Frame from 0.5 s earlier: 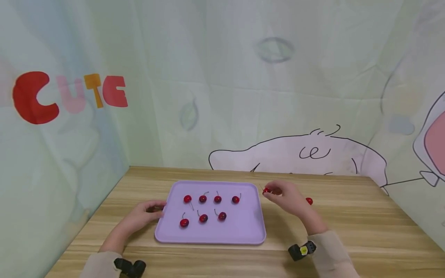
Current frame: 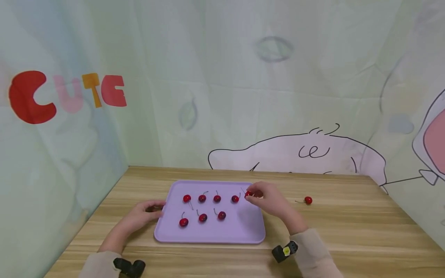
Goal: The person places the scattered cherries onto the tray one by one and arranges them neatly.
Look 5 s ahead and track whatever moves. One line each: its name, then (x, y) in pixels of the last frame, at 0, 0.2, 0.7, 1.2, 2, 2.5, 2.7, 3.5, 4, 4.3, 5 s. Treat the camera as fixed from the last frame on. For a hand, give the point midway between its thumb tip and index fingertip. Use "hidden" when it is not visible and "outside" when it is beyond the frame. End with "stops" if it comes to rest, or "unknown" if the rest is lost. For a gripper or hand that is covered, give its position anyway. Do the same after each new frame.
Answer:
red cherry with stem: (248, 195) (243, 199) (238, 209) (236, 214) stops
right hand: (237, 195) (232, 200) (226, 209) (226, 214) (226, 213) (241, 201) (255, 196) (292, 189) (296, 191) (298, 194) (296, 198)

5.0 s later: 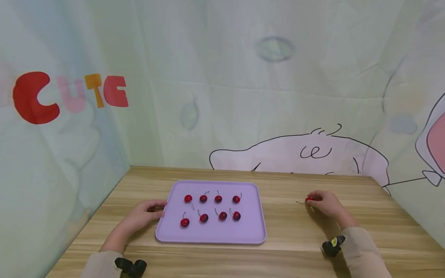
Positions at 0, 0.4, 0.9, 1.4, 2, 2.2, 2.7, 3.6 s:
red cherry with stem: (309, 200) (303, 194) (288, 191) (269, 192) (255, 200) (254, 202) (253, 206) (253, 209)
right hand: (298, 199) (292, 194) (277, 190) (258, 192) (244, 200) (243, 202) (242, 206) (242, 208)

